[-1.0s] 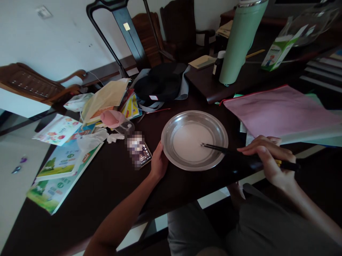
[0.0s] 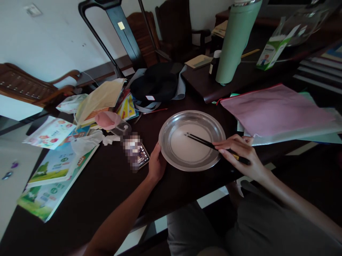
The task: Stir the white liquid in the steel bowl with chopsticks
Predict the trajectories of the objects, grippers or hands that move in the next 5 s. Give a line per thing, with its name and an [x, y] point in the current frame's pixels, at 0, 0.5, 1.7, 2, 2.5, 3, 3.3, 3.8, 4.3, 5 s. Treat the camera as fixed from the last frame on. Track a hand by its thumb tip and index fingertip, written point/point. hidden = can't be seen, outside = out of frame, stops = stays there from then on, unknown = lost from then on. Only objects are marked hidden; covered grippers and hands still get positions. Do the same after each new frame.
pair of black chopsticks: [218, 148] [220, 153] [226, 157] [230, 147] [214, 150] [239, 161] [218, 147] [224, 158] [248, 156] [250, 154]
right hand: [221, 151]/[216, 151] [223, 153]/[218, 154] [229, 154]/[223, 159] [233, 146]/[227, 150] [217, 152]/[214, 154] [241, 152]/[233, 161] [221, 149]/[217, 151] [227, 154]/[221, 159] [251, 147]/[241, 157] [251, 146]/[241, 155]

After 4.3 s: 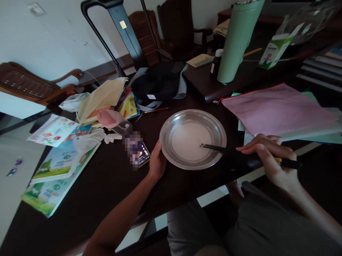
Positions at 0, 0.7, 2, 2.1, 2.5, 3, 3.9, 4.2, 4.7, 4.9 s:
pair of black chopsticks: [249, 155] [250, 153] [233, 147] [247, 151] [216, 151] [246, 157] [220, 153] [231, 147] [216, 151] [224, 146]
right hand: [252, 146]/[241, 156] [252, 145]/[241, 154] [235, 144]/[228, 149] [249, 144]/[239, 152] [219, 152]/[215, 154] [247, 148]/[238, 158] [221, 152]/[218, 156] [233, 145]/[228, 150] [218, 151]/[215, 154] [226, 146]/[222, 150]

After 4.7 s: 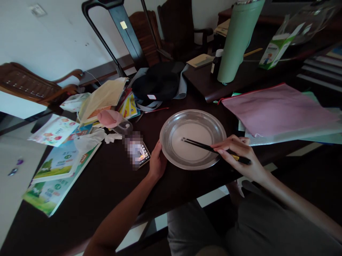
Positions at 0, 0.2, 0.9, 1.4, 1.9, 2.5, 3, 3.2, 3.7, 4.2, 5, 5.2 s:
pair of black chopsticks: [216, 151] [224, 146] [219, 146] [231, 158] [248, 154] [227, 147] [220, 155] [222, 148] [229, 157] [242, 153] [249, 154] [240, 160]
right hand: [218, 151]/[215, 154] [227, 146]/[222, 150] [222, 147]/[218, 150] [234, 152]/[228, 159] [249, 145]/[239, 154] [228, 147]/[223, 150] [222, 154]/[218, 157] [225, 150]/[220, 151] [231, 154]/[223, 157] [241, 151]/[234, 153] [249, 147]/[240, 152] [240, 154]/[233, 161]

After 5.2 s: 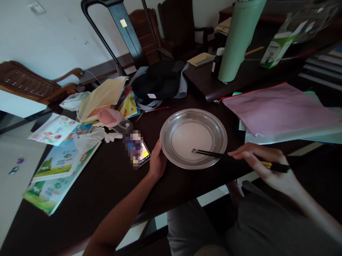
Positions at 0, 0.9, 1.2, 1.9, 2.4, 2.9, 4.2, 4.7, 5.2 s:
pair of black chopsticks: [240, 159] [247, 161] [220, 148] [224, 155] [249, 157] [224, 145] [235, 160] [240, 150] [221, 154]
right hand: [241, 154]/[233, 160] [246, 153]/[237, 161] [224, 152]/[219, 153] [227, 154]/[221, 157] [248, 148]/[239, 156] [227, 148]/[220, 148] [236, 152]/[229, 160] [242, 145]/[232, 149] [223, 152]/[217, 155]

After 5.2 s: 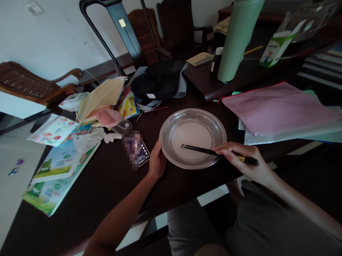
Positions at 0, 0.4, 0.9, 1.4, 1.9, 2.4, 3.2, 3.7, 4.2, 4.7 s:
pair of black chopsticks: [220, 154] [240, 150] [215, 151] [248, 160] [233, 148] [219, 154] [218, 152] [247, 156] [229, 148] [222, 154]
right hand: [223, 152]/[216, 155] [241, 146]/[232, 151] [219, 153]/[213, 154] [249, 149]/[239, 160] [235, 147]/[227, 149] [221, 155]/[216, 156] [222, 155]/[217, 155] [246, 148]/[237, 156] [231, 148]/[224, 150] [224, 155]/[219, 157]

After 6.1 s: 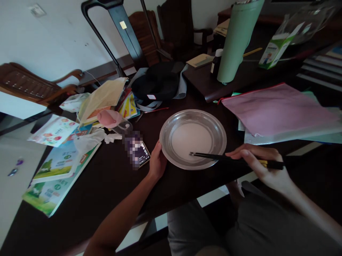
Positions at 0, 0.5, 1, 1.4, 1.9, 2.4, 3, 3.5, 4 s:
pair of black chopsticks: [237, 159] [227, 148] [222, 155] [242, 151] [216, 149] [250, 158] [235, 149] [221, 152] [244, 159]
right hand: [239, 151]/[231, 159] [230, 148]/[222, 149] [226, 153]/[219, 156] [243, 147]/[234, 150] [220, 152]/[215, 153] [251, 148]/[242, 157] [236, 147]/[228, 149] [223, 153]/[217, 154] [244, 150]/[234, 158]

